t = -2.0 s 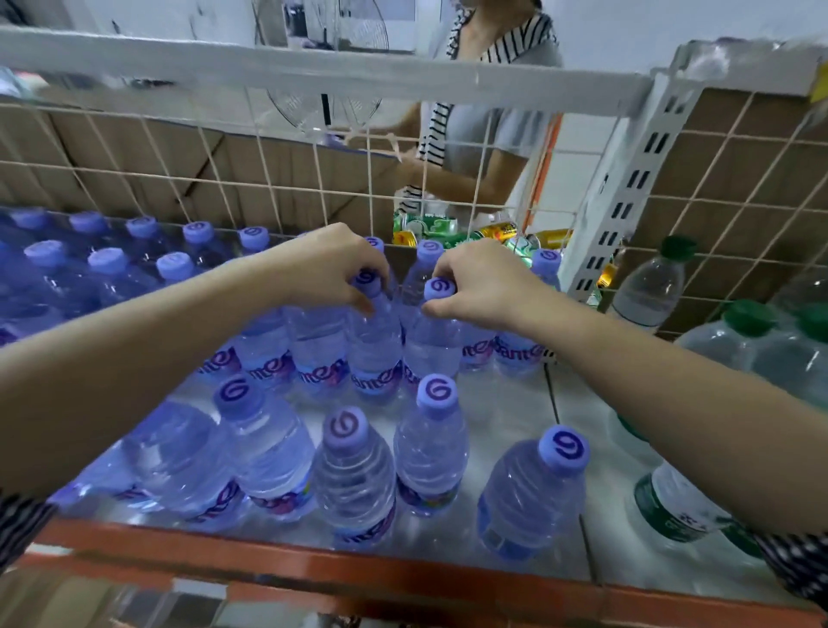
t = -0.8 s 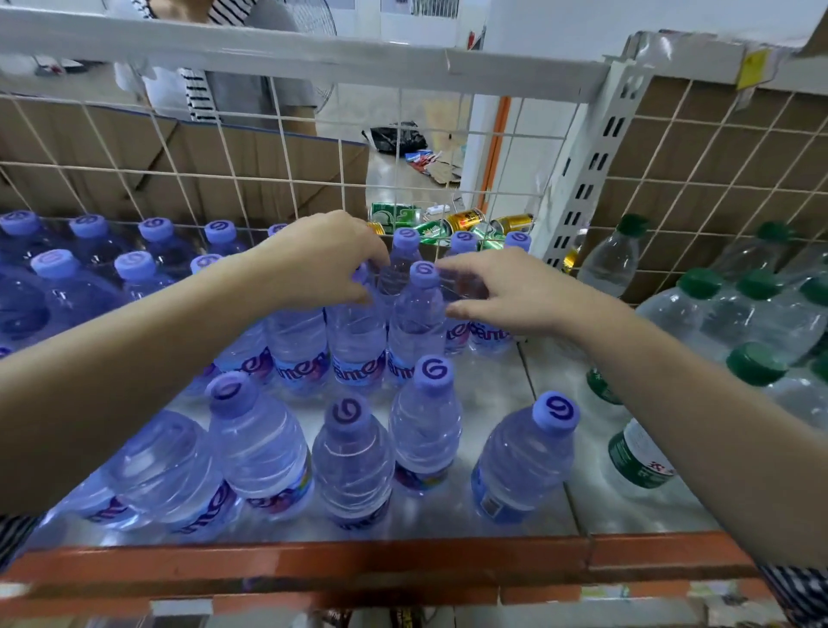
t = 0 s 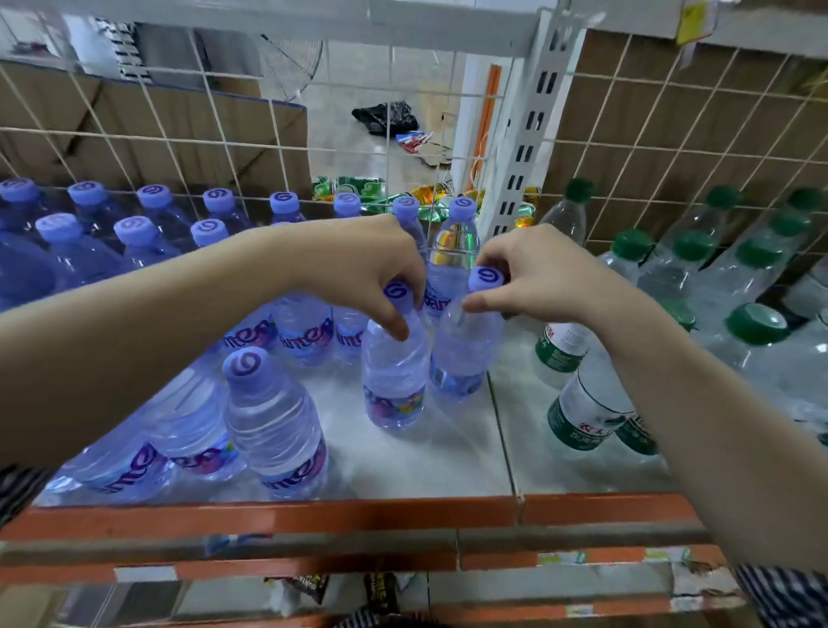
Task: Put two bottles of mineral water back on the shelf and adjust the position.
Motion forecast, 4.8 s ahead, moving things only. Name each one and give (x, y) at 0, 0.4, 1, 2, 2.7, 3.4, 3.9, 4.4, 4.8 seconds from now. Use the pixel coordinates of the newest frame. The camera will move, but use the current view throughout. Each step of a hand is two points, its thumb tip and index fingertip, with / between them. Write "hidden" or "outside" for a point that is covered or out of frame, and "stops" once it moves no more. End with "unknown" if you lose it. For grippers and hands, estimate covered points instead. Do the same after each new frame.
purple-capped Ganten water bottle: (395, 359) (413, 318) (416, 308) (414, 304) (413, 272) stops
purple-capped Ganten water bottle: (466, 337) (474, 315) (476, 313) (470, 301) (471, 276) stops
purple-capped Ganten water bottle: (276, 427) (276, 427) (276, 427) (276, 427) (276, 427) (273, 426) (428, 383) (447, 372) (491, 351)
purple-capped Ganten water bottle: (192, 421) (192, 421) (192, 421) (192, 421) (192, 421) (198, 418) (324, 411) (339, 385) (383, 365)
left hand: (416, 334)/(422, 303) (441, 283)/(422, 259) (436, 271)/(436, 244) (427, 270)/(429, 247) (349, 265)/(363, 247) (195, 365)/(178, 315) (356, 356)/(349, 299) (354, 469)/(330, 405) (399, 449)/(370, 390)
right hand: (458, 305)/(482, 286) (480, 276)/(483, 259) (479, 265)/(494, 259) (489, 260)/(459, 241) (369, 282)/(358, 262) (252, 462)/(259, 379) (408, 407)/(435, 340) (405, 432)/(453, 389) (457, 408)/(492, 364)

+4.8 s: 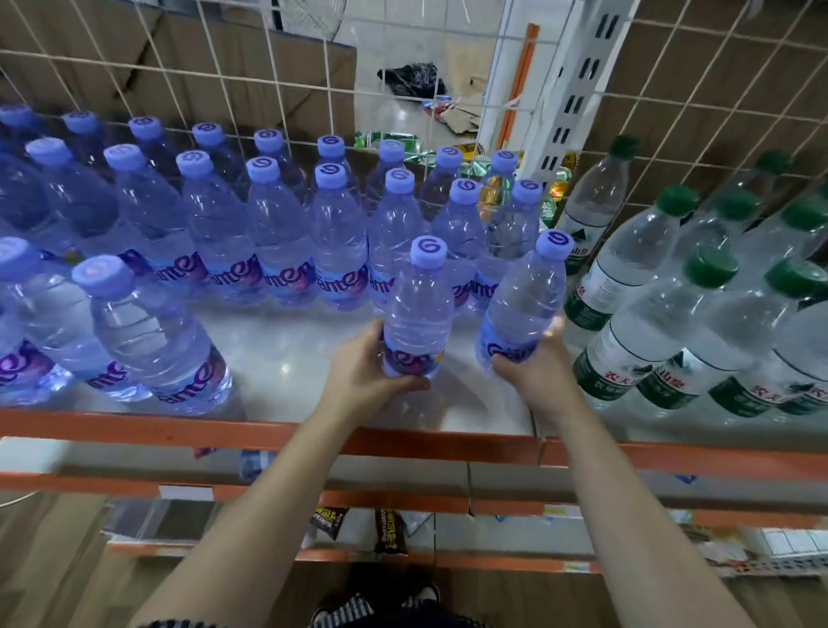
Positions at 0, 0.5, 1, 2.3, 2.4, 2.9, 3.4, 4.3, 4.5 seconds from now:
purple-capped Ganten water bottle: (418, 311) (454, 292) stops
purple-capped Ganten water bottle: (155, 339) (155, 339) (155, 339) (155, 339) (155, 339) (122, 341) (269, 308) (379, 282) (381, 281)
purple-capped Ganten water bottle: (67, 324) (67, 324) (67, 324) (67, 324) (67, 324) (67, 324) (88, 313) (259, 279) (288, 279)
left hand: (430, 388)/(405, 333) (470, 353)/(427, 315) (462, 350)/(426, 312) (409, 363)/(399, 328) (383, 370)/(378, 336) (138, 414)/(137, 408) (161, 371)/(117, 331) (294, 343)/(268, 299) (314, 349)/(290, 302)
right hand: (486, 356)/(521, 318) (483, 363)/(527, 316) (479, 355)/(519, 309) (474, 370)/(516, 348) (457, 377)/(489, 353) (154, 417)/(199, 348) (255, 360)/(307, 339) (353, 329)/(418, 318) (363, 343)/(408, 325)

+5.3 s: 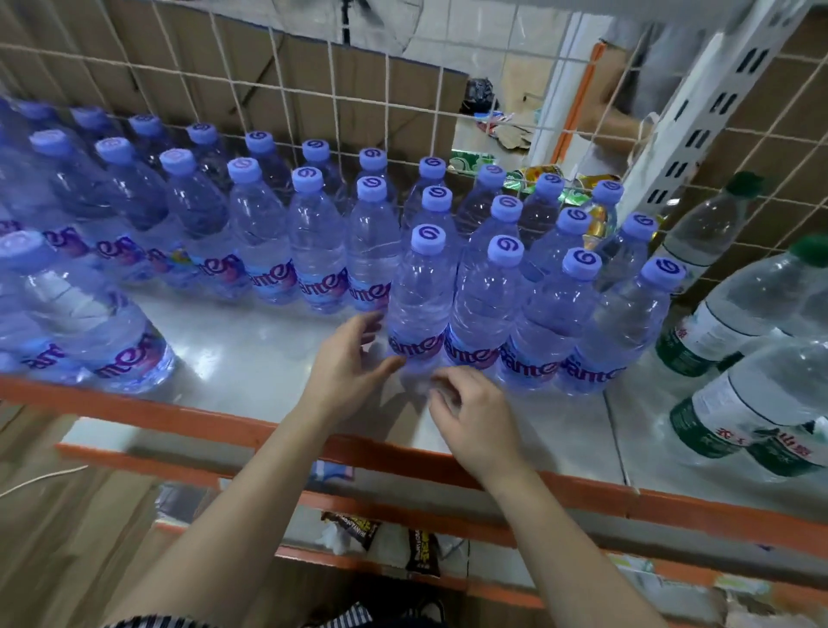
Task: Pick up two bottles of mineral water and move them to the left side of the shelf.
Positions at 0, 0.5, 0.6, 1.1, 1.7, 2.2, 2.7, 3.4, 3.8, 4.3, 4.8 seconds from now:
purple-capped Ganten water bottle: (88, 317) (88, 317) (88, 317) (112, 308) (314, 302) (351, 292) (351, 284) stops
purple-capped Ganten water bottle: (28, 347) (28, 347) (28, 347) (23, 294) (160, 286) (213, 281) (225, 281) (291, 275) stops
purple-capped Ganten water bottle: outside outside outside outside outside outside outside outside outside outside (204, 271)
purple-capped Ganten water bottle: outside outside outside outside outside outside outside outside outside outside (8, 247)
left hand: (404, 360)/(383, 315) (138, 380)/(141, 375) (71, 376)/(67, 370) (67, 354)/(24, 322) (191, 342)/(154, 307) (241, 339)/(208, 301) (252, 349)/(235, 314) (295, 339)/(290, 301) (5, 319)/(7, 311) outside (71, 309)/(57, 262)
right hand: (432, 391)/(428, 378) (201, 391)/(213, 347) (128, 398)/(173, 328) (89, 369)/(148, 316) (282, 346)/(340, 322) (326, 340)/(385, 336) (336, 349)/(369, 343) (310, 380)/(310, 372) (96, 352)/(105, 322) outside/(19, 298) (175, 315)/(240, 297)

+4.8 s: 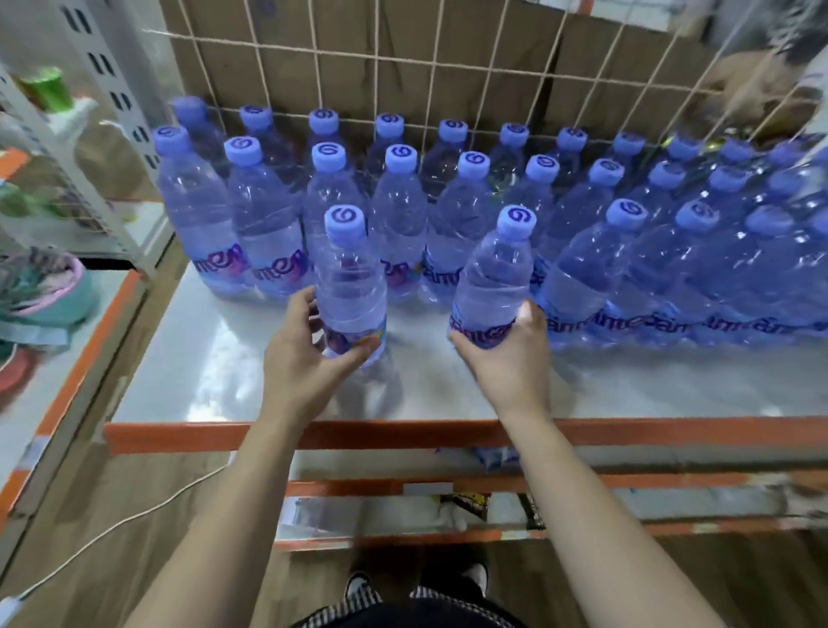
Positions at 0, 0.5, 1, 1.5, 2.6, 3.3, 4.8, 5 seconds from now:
purple-capped Ganten water bottle: (493, 281) (509, 278) (519, 278) (521, 272) (521, 274) hidden hidden hidden
purple-capped Ganten water bottle: (351, 285) (419, 277) (419, 278) (441, 270) (458, 274) hidden hidden hidden
left hand: (379, 341)/(335, 293) (436, 334)/(400, 282) (435, 337)/(403, 292) (464, 340)/(412, 294) (602, 373)/(591, 355) outside outside outside
right hand: (448, 331)/(502, 302) (470, 334)/(538, 304) (481, 335)/(544, 309) (500, 342)/(521, 336) (679, 374)/(676, 363) outside outside outside

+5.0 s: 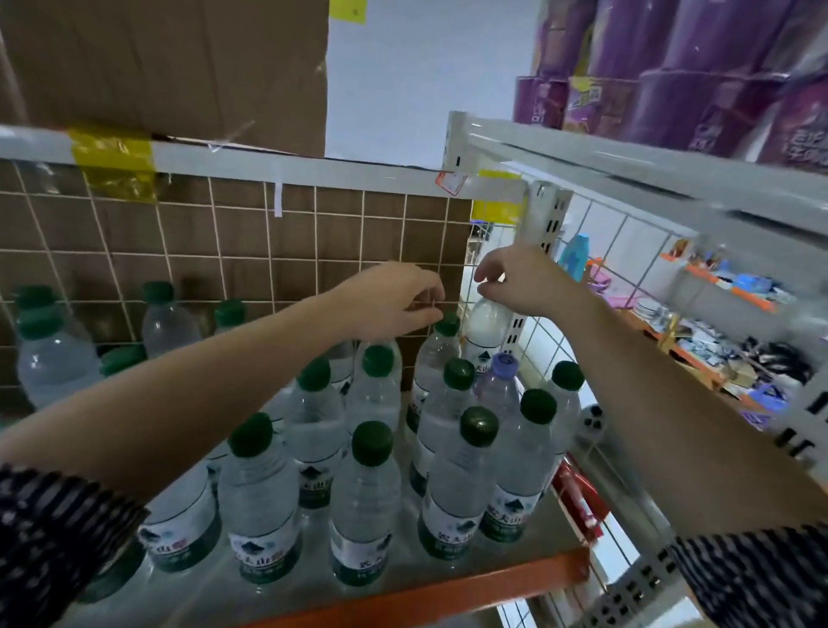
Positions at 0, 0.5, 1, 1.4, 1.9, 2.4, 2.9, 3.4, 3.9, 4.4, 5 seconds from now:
purple-capped Ganten water bottle: (498, 391) (499, 392) (496, 391) (509, 322) (422, 245) outside hidden hidden hidden hidden hidden
left hand: (440, 312)/(440, 301) (443, 309)/(443, 302) (442, 321)/(440, 313) (414, 287)/(412, 272) (273, 236)/(273, 231) outside unknown
right hand: (480, 287)/(477, 281) (485, 354)/(484, 350) (492, 381)/(497, 364) (486, 268)/(494, 257) (406, 91)/(403, 107) outside unknown

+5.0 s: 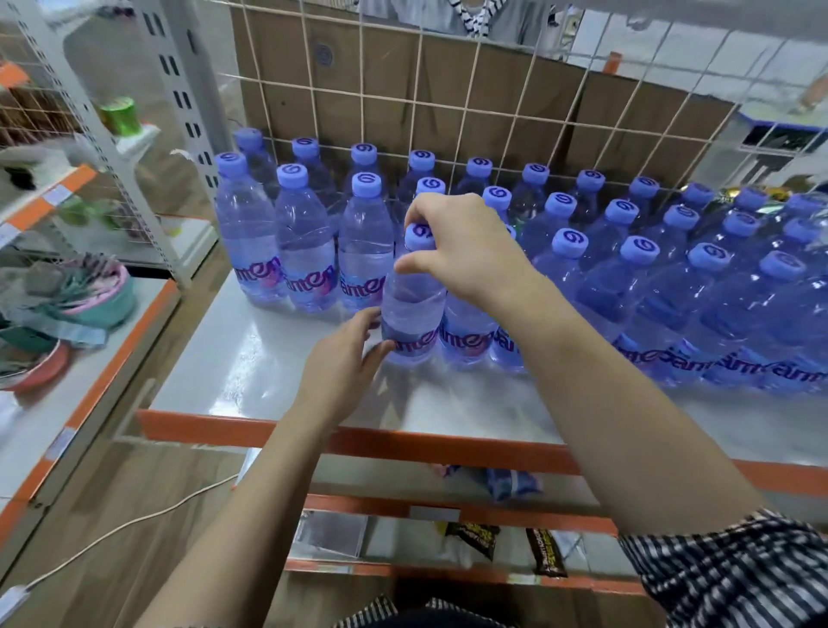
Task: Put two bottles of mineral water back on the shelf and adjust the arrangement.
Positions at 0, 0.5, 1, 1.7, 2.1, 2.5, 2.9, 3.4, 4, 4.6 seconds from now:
purple-capped Ganten water bottle: (413, 298) (416, 291) (417, 292) (433, 289) hidden hidden hidden hidden hidden hidden
left hand: (392, 340)/(383, 308) (385, 351)/(378, 319) (391, 344)/(383, 313) (651, 416)/(639, 394) outside outside outside outside outside outside
right hand: (394, 260)/(411, 227) (411, 241)/(422, 215) (420, 240)/(422, 207) (733, 429)/(723, 410) outside outside outside outside outside outside

